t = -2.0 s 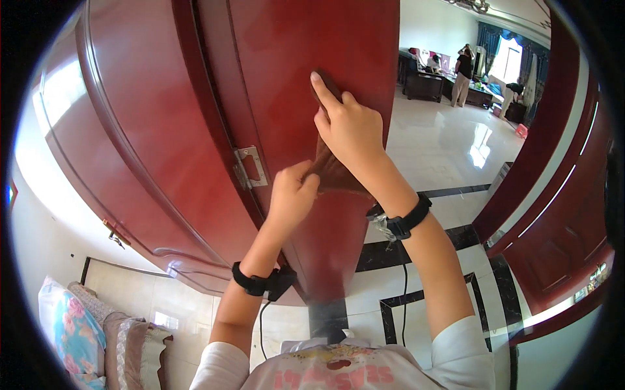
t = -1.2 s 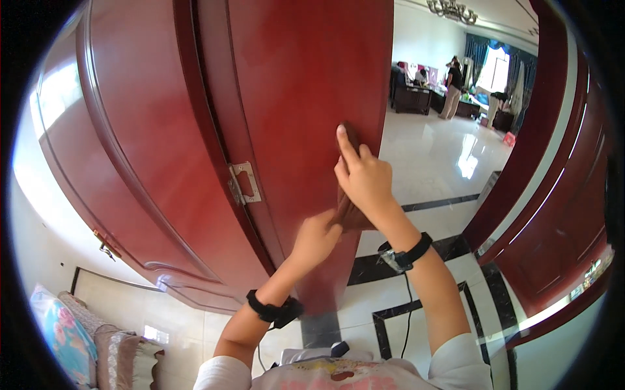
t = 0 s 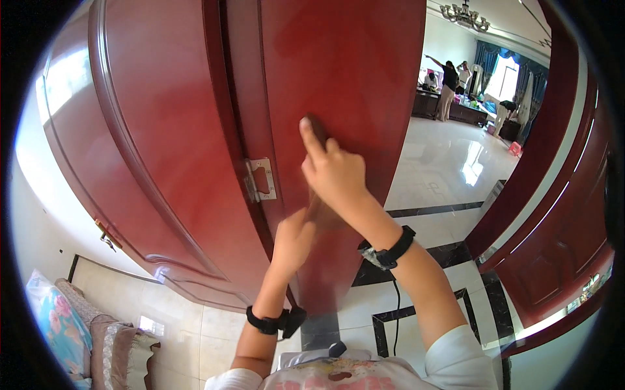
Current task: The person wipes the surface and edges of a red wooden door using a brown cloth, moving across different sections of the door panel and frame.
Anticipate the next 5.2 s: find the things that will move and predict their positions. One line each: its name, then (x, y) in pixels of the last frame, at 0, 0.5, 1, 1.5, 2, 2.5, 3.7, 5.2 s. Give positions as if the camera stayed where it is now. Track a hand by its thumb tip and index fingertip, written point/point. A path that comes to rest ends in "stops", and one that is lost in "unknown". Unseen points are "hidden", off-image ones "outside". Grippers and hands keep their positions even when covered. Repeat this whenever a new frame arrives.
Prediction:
brown cloth: (317, 202) (323, 211) (364, 211) (356, 199) (340, 126) (346, 143) (378, 103) (317, 45)
left hand: (309, 221)/(309, 224) (319, 223)/(319, 221) (360, 226)/(358, 224) (349, 218)/(348, 213) (312, 147)/(303, 150) (324, 161)/(318, 157) (364, 128)/(352, 126) (274, 67)/(265, 59)
right hand: (314, 153)/(305, 117) (307, 159)/(298, 125) (364, 161)/(364, 129) (358, 151)/(361, 118) (333, 60)/(334, 24) (336, 84)/(336, 45) (360, 42)/(355, 6) outside

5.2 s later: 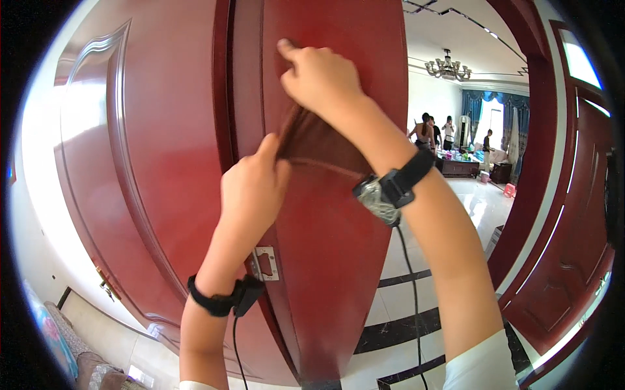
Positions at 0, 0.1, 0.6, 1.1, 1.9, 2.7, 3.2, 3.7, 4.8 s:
brown cloth: (320, 139) (344, 135) (335, 177) (355, 190) (304, 314) (334, 350) (325, 339) (332, 346) (319, 343)
left hand: (284, 161)/(276, 153) (309, 154)/(300, 144) (307, 201)/(299, 194) (315, 212)/(319, 213) (298, 321)/(295, 309) (313, 342)/(314, 338) (310, 342)/(317, 335) (299, 344)/(335, 325) (254, 335)/(254, 331)
right hand: (301, 72)/(293, 46) (331, 67)/(327, 38) (311, 111)/(305, 77) (327, 122)/(318, 93) (311, 332)/(316, 303) (358, 345)/(355, 340) (339, 349)/(351, 326) (315, 376)/(347, 325) (386, 323)/(380, 318)

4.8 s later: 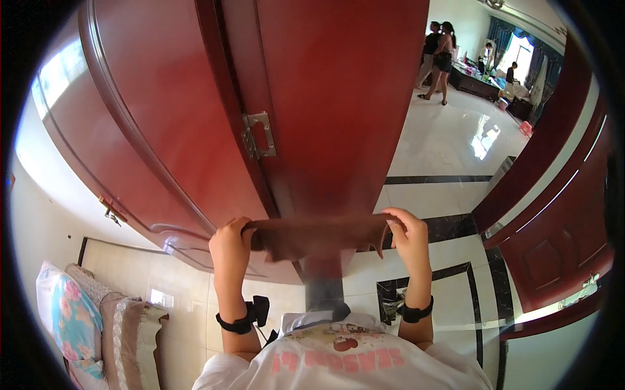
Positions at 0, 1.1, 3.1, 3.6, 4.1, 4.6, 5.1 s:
brown cloth: (317, 236) (326, 21) (328, 10) (334, 103) (332, 211) (341, 229) (327, 225)
left hand: (249, 227)/(249, 222) (316, 13)/outside (281, 17)/outside (287, 94)/(283, 34) (342, 167)/(337, 151) (303, 230)/(306, 233) (331, 237)/(316, 216)
right hand: (390, 220)/(385, 213) (342, 18)/outside (372, 27)/outside (390, 150)/(397, 107) (337, 246)/(342, 180) (372, 205)/(355, 201) (359, 212)/(328, 224)

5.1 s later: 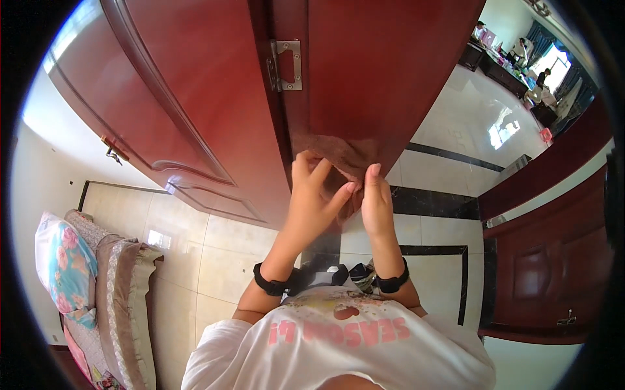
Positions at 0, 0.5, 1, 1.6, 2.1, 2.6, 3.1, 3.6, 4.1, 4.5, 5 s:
brown cloth: (344, 171) (350, 170) (334, 204) (333, 167) (332, 179) (352, 197) (345, 187) (325, 187) (351, 164) (357, 173) (371, 175)
left hand: (347, 185)/(333, 159) (351, 192)/(354, 169) (304, 186)/(308, 175) (245, 154)/(258, 137) (234, 152)/(240, 144) (289, 181)/(304, 168) (320, 194)/(326, 173) (328, 184)/(345, 154) (318, 173)/(322, 157) (285, 201)/(289, 190) (326, 157)/(349, 166)
right hand: (381, 163)/(345, 170) (339, 187)/(340, 174) (372, 172)/(355, 173) (433, 181)/(397, 157) (425, 178)/(407, 169) (442, 182)/(395, 161) (446, 200)/(408, 174) (348, 205)/(346, 178) (388, 170)/(390, 156) (422, 151)/(405, 134) (418, 145)/(386, 134)

